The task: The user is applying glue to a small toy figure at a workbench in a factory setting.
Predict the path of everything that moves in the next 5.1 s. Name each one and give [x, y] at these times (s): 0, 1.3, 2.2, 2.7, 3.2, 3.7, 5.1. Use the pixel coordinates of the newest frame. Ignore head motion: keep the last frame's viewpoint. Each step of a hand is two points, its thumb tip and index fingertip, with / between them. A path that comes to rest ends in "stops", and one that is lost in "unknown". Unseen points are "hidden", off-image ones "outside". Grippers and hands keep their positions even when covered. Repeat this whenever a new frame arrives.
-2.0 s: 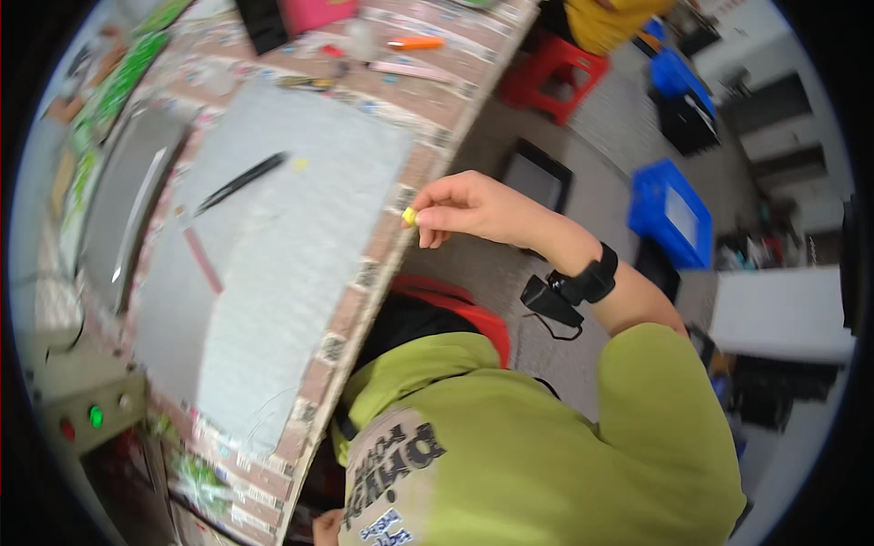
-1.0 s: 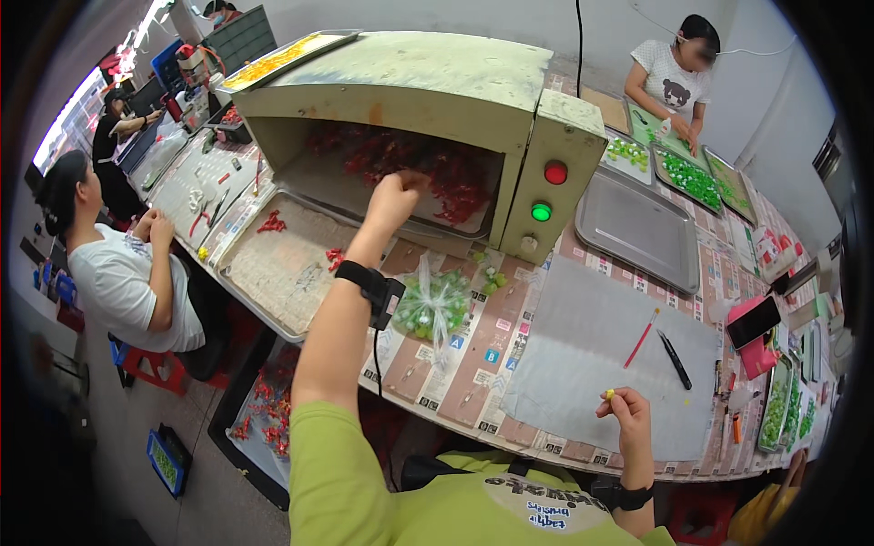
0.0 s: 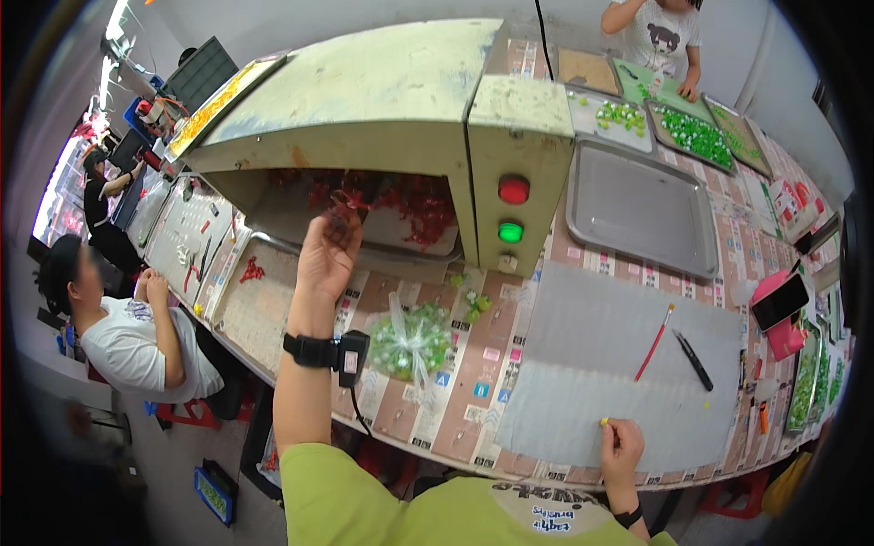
red toy figure: [341, 212] [616, 381] [599, 388] [600, 373] [588, 363] [587, 362] [607, 395]
small yellow toy part: [604, 422] [632, 354] [612, 386] [622, 389] [715, 394] [710, 400] hidden
left hand: [327, 214]/[337, 211] [590, 401]/[608, 357] [599, 409]/[611, 368] [599, 405]/[600, 357] [587, 382]/[581, 343] [588, 376]/[581, 346] [608, 410]/[610, 361]
right hand: [608, 427]/[609, 427] [632, 371]/[625, 355] [614, 397]/[622, 386] [617, 395]/[629, 386] [708, 404]/[713, 399] [704, 408]/[709, 405] [626, 379]/[606, 397]

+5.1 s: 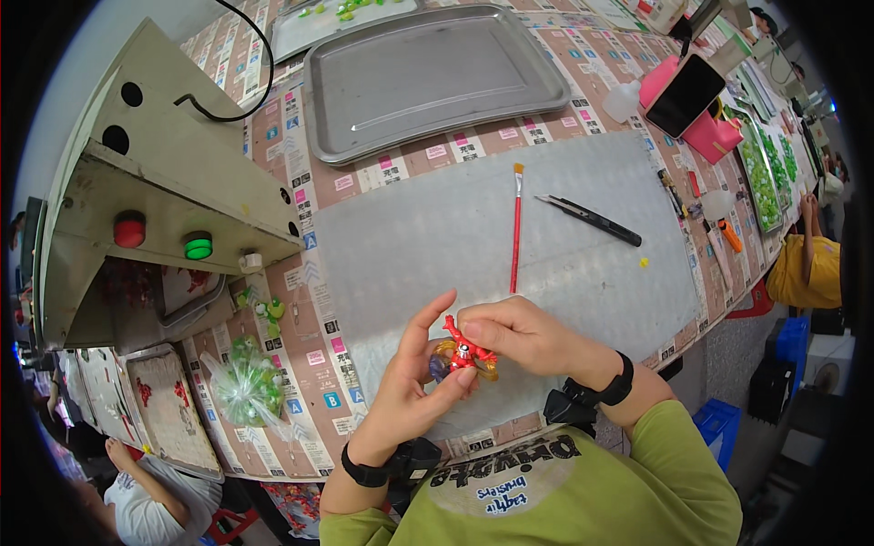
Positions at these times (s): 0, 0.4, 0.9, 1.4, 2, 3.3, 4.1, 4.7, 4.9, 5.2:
red toy figure: [462, 354] [466, 353] [428, 350] [429, 336] [440, 353] [451, 351] [431, 344] stops
small yellow toy part: hidden hidden [663, 164] [644, 98] hidden hidden [581, 253] [564, 296] stops
white glue bottle with dark nozzle: [717, 203] [717, 203] [717, 203] [717, 203] [715, 199] [521, 317] [571, 290] [556, 332] stops
left hand: [474, 373]/[450, 299] [473, 372]/[464, 311] [440, 363]/[428, 319] [442, 350]/[429, 300] [446, 363]/[435, 311] [476, 368]/[461, 320] [462, 359]/[428, 317] stops
right hand: [470, 327]/[466, 353] [473, 323]/[463, 361] [659, 170]/[653, 175] [612, 105]/[640, 92] [705, 196]/[715, 197] [507, 361]/[492, 300] [588, 331]/[576, 251] [527, 387]/[562, 297] [523, 386]/[558, 299] [521, 385]/[557, 303]

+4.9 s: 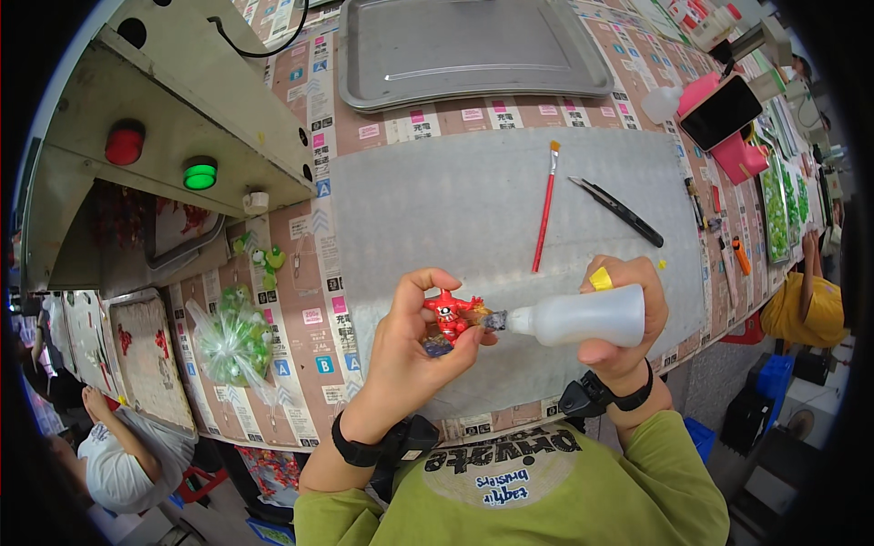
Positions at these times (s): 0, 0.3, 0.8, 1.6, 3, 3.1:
small yellow toy part: [601, 280] [598, 282] [595, 282] [595, 283] [700, 244] [715, 227]
white glue bottle with dark nozzle: [582, 318] [580, 319] [576, 319] [578, 319] [679, 276] [691, 252]
right hand: [550, 370]/[596, 282] [547, 369]/[593, 285] [547, 368]/[592, 287] [548, 364]/[592, 286] [662, 320]/[675, 272] [683, 286]/[688, 248]

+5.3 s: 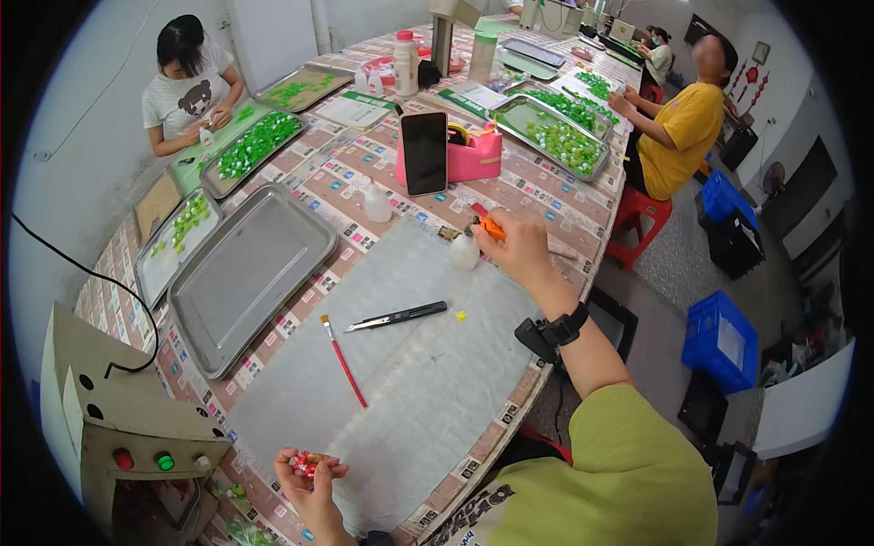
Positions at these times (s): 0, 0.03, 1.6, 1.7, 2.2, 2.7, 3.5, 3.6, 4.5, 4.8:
red toy figure: [309, 465] [308, 465] [309, 465] [310, 464] [320, 457] [319, 435] stops
white glue bottle with dark nozzle: [464, 251] [464, 251] [464, 251] [464, 251] hidden hidden hidden hidden [404, 256] [357, 328]
left hand: [319, 462]/[294, 448] [319, 462]/[295, 448] [323, 462]/[297, 449] [324, 461]/[298, 448] [337, 455]/[313, 443] [337, 437]/[314, 419] [334, 435]/[314, 419] stops

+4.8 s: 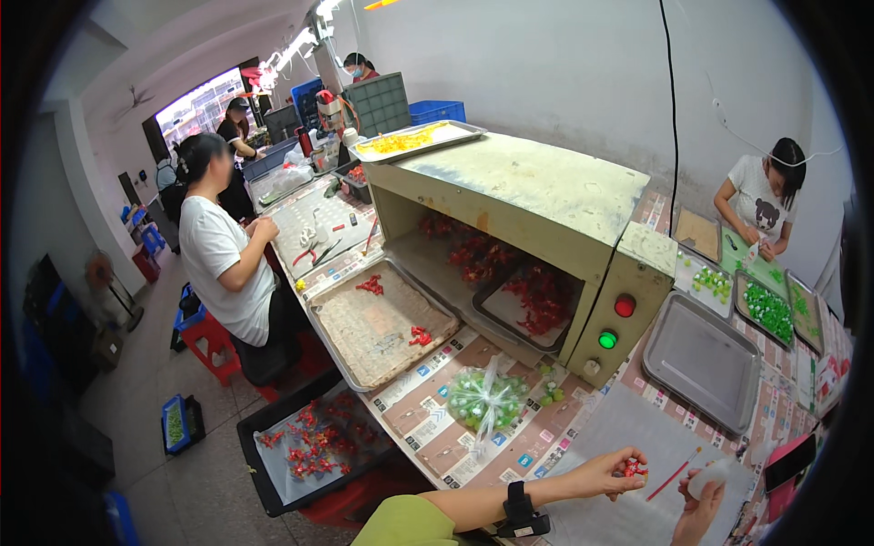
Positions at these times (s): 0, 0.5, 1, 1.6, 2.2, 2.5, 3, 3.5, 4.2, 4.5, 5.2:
red toy figure: [632, 467] [634, 478] [636, 492] [629, 490] [632, 487] [631, 480] [629, 489] stops
white glue bottle with dark nozzle: [710, 478] [674, 485] [671, 495] stops
left hand: [640, 480]/[644, 464] [642, 493]/[648, 463] [639, 510]/[648, 482] [638, 506]/[646, 482] [639, 502]/[648, 479] [635, 497]/[646, 468] [631, 512]/[645, 475] [630, 516]/[644, 482] [629, 515]/[641, 482] [629, 514]/[644, 479] [624, 517]/[638, 487]
right hand: [714, 482]/[711, 469] [676, 493]/[674, 474] [678, 499]/[672, 482] [676, 506]/[669, 488] [673, 502]/[666, 485] [665, 504]/[659, 486] [674, 502]/[664, 486] [674, 505]/[665, 486] [671, 505]/[664, 486] stops

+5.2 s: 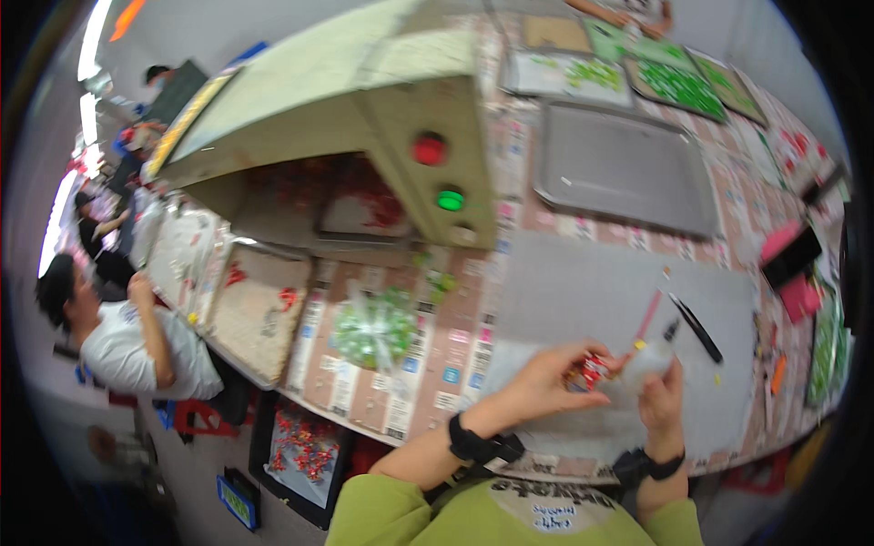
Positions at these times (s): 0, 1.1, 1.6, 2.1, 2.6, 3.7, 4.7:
red toy figure: [591, 370] [570, 368] [570, 368] [570, 370] [570, 369] [566, 361] [601, 344]
small yellow toy part: [639, 344] [690, 345] [681, 353] [680, 353] [677, 353] hidden hidden
white glue bottle with dark nozzle: [649, 363] [677, 369] [666, 376] [664, 376] [661, 375] [752, 316] hidden
left hand: [604, 403]/[605, 356] [589, 393]/[580, 349] [589, 391]/[580, 347] [589, 392]/[581, 348] [589, 392]/[581, 348] [582, 393]/[572, 332] [600, 359]/[617, 320]
right hand: [652, 381]/[635, 348] [669, 392]/[683, 349] [651, 400]/[679, 357] [648, 400]/[677, 357] [644, 401]/[674, 356] [746, 322]/[755, 305] [669, 345]/[674, 310]

